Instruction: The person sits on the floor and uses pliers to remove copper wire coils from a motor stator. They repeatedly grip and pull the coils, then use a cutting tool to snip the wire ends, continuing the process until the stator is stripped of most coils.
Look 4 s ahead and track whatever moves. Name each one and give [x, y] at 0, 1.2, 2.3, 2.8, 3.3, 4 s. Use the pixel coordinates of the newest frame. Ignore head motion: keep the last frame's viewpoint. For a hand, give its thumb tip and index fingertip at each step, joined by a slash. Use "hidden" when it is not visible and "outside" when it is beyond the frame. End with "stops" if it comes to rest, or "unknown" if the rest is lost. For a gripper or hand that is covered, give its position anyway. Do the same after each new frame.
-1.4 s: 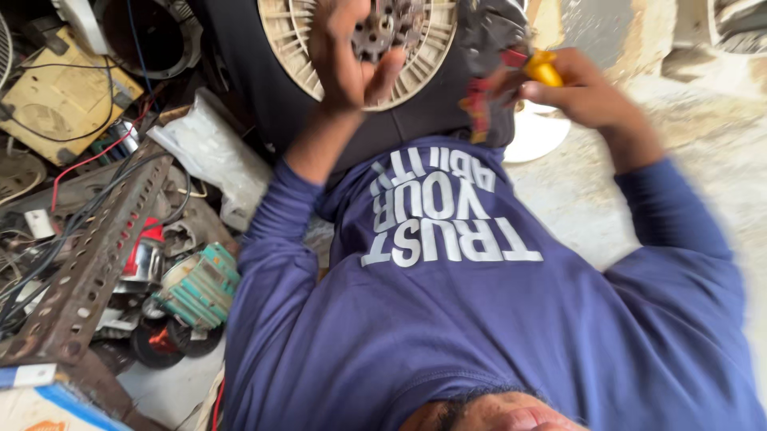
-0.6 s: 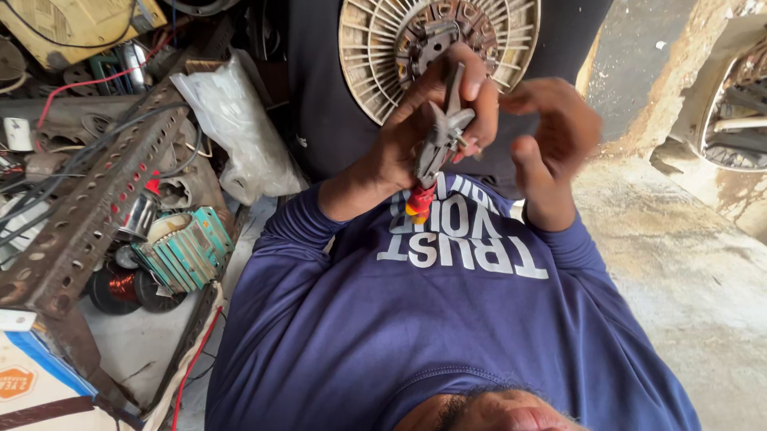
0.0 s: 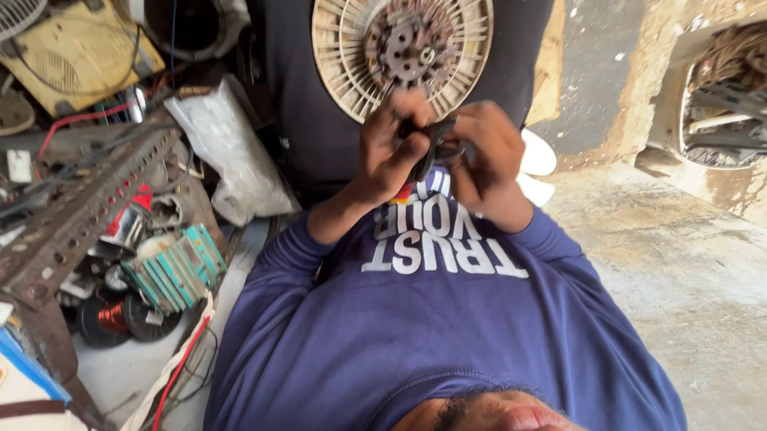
pliers with red and yellow handles: [427, 150] [356, 127] [367, 122] [381, 117] [412, 122] [457, 138]
left hand: [423, 146]/[422, 127] [349, 134]/[346, 119] [356, 122]/[354, 116] [363, 113]/[366, 111] [401, 112]/[408, 106] [452, 131]/[457, 126]
right hand: [443, 142]/[451, 129] [369, 114]/[376, 108] [384, 111]/[388, 95] [400, 105]/[399, 90] [430, 112]/[424, 114] [468, 142]/[469, 130]

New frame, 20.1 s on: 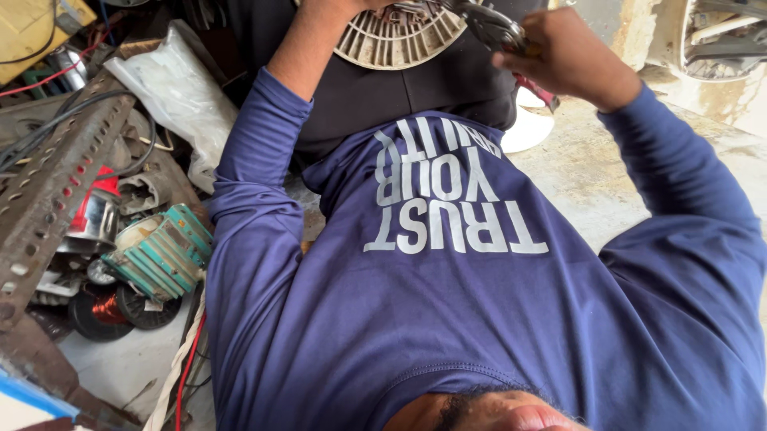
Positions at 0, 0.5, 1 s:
pliers with red and yellow handles: [501, 34] [475, 45] [501, 50]
right hand: [497, 62]/[525, 57] [468, 72]/[475, 53] [503, 79]/[496, 76]

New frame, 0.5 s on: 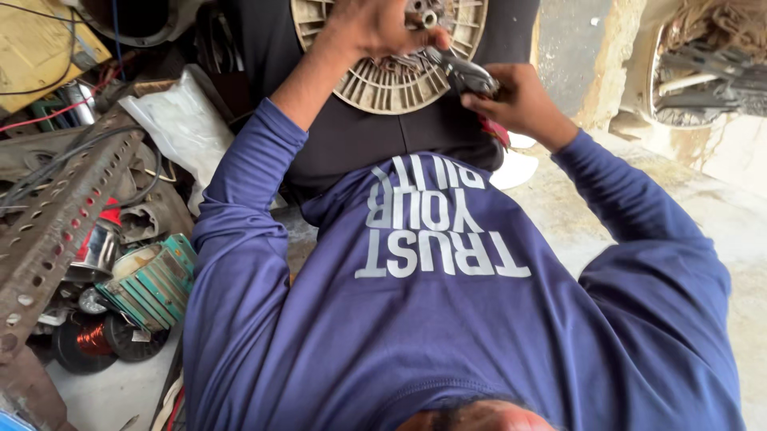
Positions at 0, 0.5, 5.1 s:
pliers with red and yellow handles: [475, 84] [498, 89] [511, 110]
right hand: [468, 107]/[475, 90] [499, 114]/[493, 112] [490, 114]/[500, 128]

